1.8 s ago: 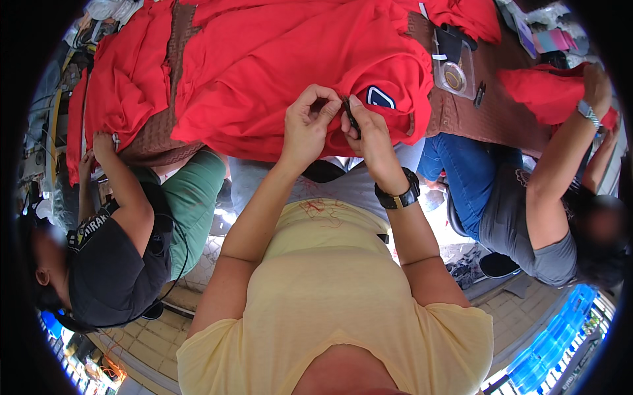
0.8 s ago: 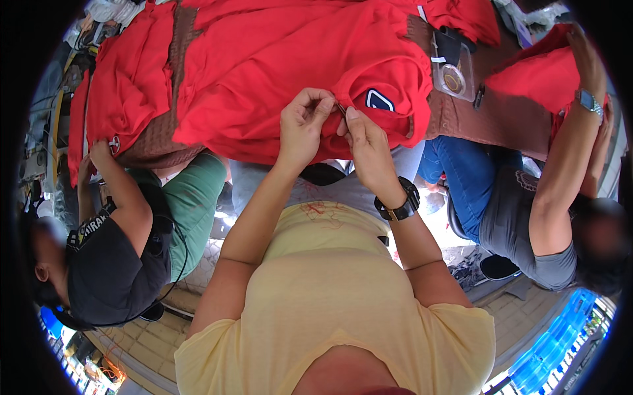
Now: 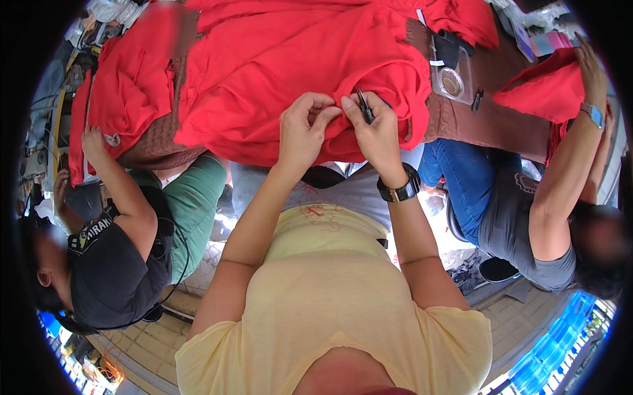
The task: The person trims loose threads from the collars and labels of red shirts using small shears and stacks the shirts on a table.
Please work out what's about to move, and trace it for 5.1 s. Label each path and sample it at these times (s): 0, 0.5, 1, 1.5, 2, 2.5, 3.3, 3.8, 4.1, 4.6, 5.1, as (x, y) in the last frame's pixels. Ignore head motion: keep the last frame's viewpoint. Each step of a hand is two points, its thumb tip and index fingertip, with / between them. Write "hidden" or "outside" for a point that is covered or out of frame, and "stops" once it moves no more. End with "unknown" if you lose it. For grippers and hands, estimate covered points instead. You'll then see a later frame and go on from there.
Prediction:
small black thread shears: (365, 107) (385, 99) (379, 107) (372, 116) (371, 111) (369, 104) (375, 110) (335, 130) (337, 138) (342, 135) (368, 124)
left hand: (330, 107)/(330, 106) (310, 191)/(308, 180) (344, 106)/(340, 97) (327, 103)/(323, 102) (307, 113)/(303, 101) (307, 109)/(308, 92) (308, 103)/(312, 109) (309, 116)/(312, 115) (321, 131)/(319, 130) (320, 128)/(314, 113) (302, 118)/(302, 115)
right hand: (350, 97)/(355, 101) (369, 92)/(367, 106) (360, 103)/(358, 105) (355, 109)/(358, 103) (350, 108)/(356, 94) (345, 97)/(349, 92) (354, 95)/(358, 88) (342, 115)/(330, 144) (341, 118)/(330, 148) (347, 117)/(338, 150) (343, 117)/(344, 105)

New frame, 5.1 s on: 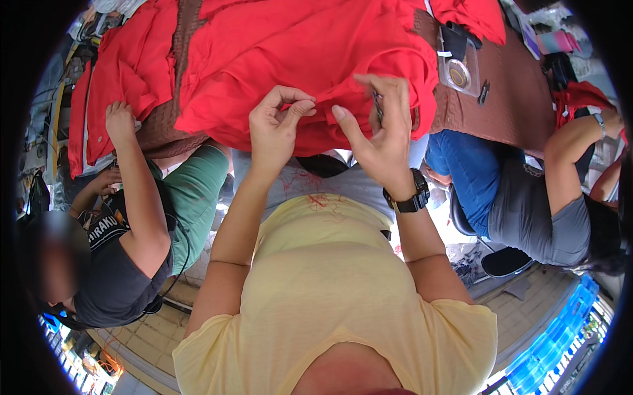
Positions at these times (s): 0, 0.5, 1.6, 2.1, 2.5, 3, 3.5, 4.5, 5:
small black thread shears: (379, 107) (365, 93) (356, 125) (400, 95) (356, 129) (451, 104) (452, 111) outside (418, 22)
red shirt with badge: (307, 79) (305, 79) (305, 79) (303, 82) (308, 81) (321, 76) (323, 72) (321, 39) (308, 73)
left hand: (309, 102)/(309, 98) (297, 100)/(297, 96) (307, 160)/(310, 153) (272, 104)/(275, 96) (272, 67)/(285, 49) (303, 20)/outside (259, 26)/(239, 14) outside (289, 78)/(270, 52)
right hand: (353, 99)/(354, 87) (347, 88)/(347, 76) (359, 100)/(354, 135) (358, 98)/(373, 77) (320, 122)/(328, 91) (430, 92)/(441, 88) (419, 99)/(429, 87) outside (400, 59)/(408, 36)

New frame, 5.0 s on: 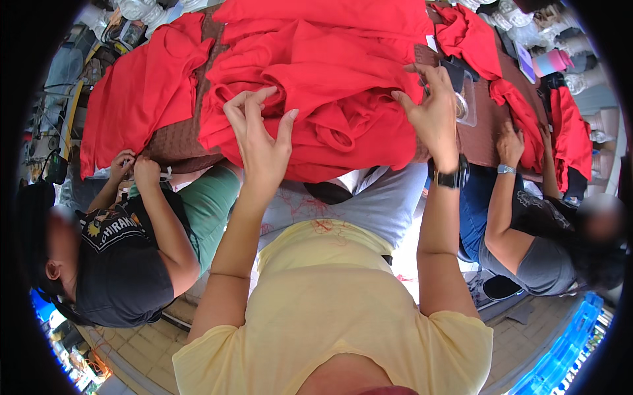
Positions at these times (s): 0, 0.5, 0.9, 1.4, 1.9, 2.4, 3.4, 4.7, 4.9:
small black thread shears: (414, 58) (370, 93) (372, 92) (337, 126) (332, 122) (346, 110) (360, 111) (360, 122) (360, 124)
left hand: (294, 111)/(277, 86) (326, 92)/(328, 79) (316, 84)/(317, 88) (309, 90)/(315, 97) (316, 104)/(317, 107) (316, 112)/(299, 100) (316, 99)/(303, 89) (325, 114)/(317, 106) (318, 110)/(316, 108)
right hand: (398, 94)/(405, 71) (354, 89)/(357, 84) (354, 88)/(359, 93) (344, 105)/(330, 128) (334, 101)/(327, 130) (334, 107)/(335, 95) (338, 108)/(338, 99) (341, 118)/(339, 107) (343, 121)/(340, 107)

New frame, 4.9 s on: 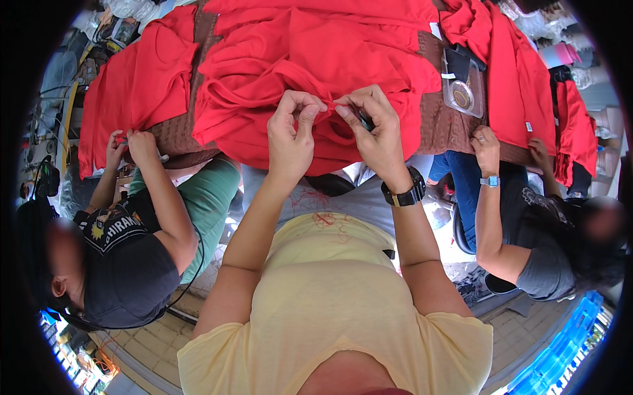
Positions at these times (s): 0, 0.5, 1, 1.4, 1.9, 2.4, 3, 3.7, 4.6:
small black thread shears: (363, 118) (360, 122) (356, 124) (359, 141) (324, 121) (368, 127) (358, 119) (359, 99) (329, 138)
left hand: (319, 104)/(317, 102) (316, 113)/(312, 111) (321, 113)/(315, 113) (317, 115)/(313, 117) (317, 117)/(313, 120) (306, 122)/(295, 112) (299, 104)/(296, 100) (316, 113)/(308, 103) (312, 115)/(311, 116)
right hand: (345, 115)/(342, 101) (350, 123)/(343, 105) (347, 127)/(338, 107) (341, 128)/(339, 131) (332, 118)/(327, 140) (345, 121)/(351, 107) (338, 113)/(339, 103) (333, 100)/(339, 102) (336, 117)/(320, 150)

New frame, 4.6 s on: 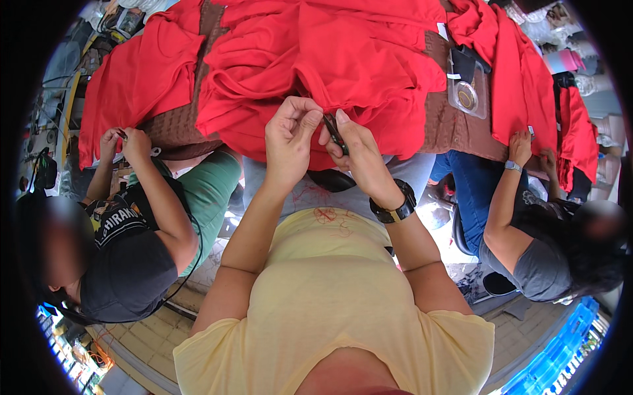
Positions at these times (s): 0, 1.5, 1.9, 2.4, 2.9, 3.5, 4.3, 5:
small black thread shears: (335, 133) (363, 125) (377, 103) (335, 114) (345, 121) (337, 115) (375, 119) (334, 114)
left hand: (319, 110)/(318, 111) (309, 109)/(304, 100) (308, 100)/(309, 98) (325, 104)/(321, 105) (324, 108)/(311, 91) (328, 105)/(322, 104) (328, 107)/(318, 92) (322, 100)/(325, 102)
right hand: (343, 113)/(326, 145) (341, 114)/(348, 97) (354, 94)/(357, 93) (347, 105)/(334, 133) (352, 105)/(346, 142) (347, 108)/(336, 135) (352, 111)/(353, 116) (342, 113)/(341, 133)

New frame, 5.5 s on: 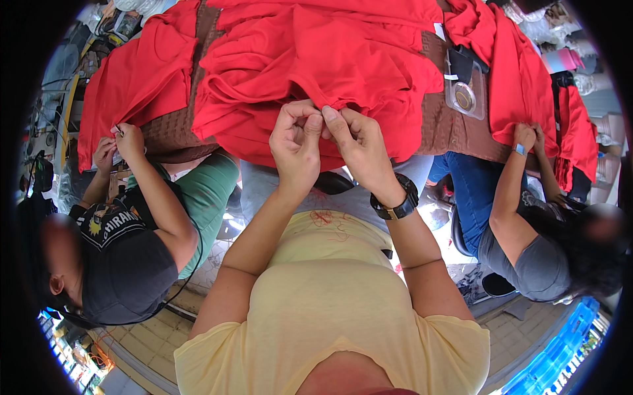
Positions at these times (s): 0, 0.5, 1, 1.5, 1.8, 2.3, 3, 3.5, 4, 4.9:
small black thread shears: hidden hidden hidden (371, 121) (348, 110) (325, 121) (326, 131) (383, 152) (360, 133) (425, 112)
left hand: (319, 114)/(317, 114) (319, 119)/(317, 119) (319, 118)/(317, 119) (325, 108)/(314, 96) (322, 101)/(317, 97) (317, 115)/(314, 113) (312, 120)/(311, 121) (289, 210)/(293, 208) (323, 128)/(314, 110) (364, 68)/(366, 72)
right hand: (328, 112)/(328, 135) (322, 114)/(323, 139) (325, 111)/(323, 139) (347, 116)/(356, 112) (353, 114)/(332, 132) (334, 120)/(327, 143) (321, 114)/(320, 146) (353, 150)/(367, 146) (333, 129)/(348, 118) (408, 98)/(401, 100)

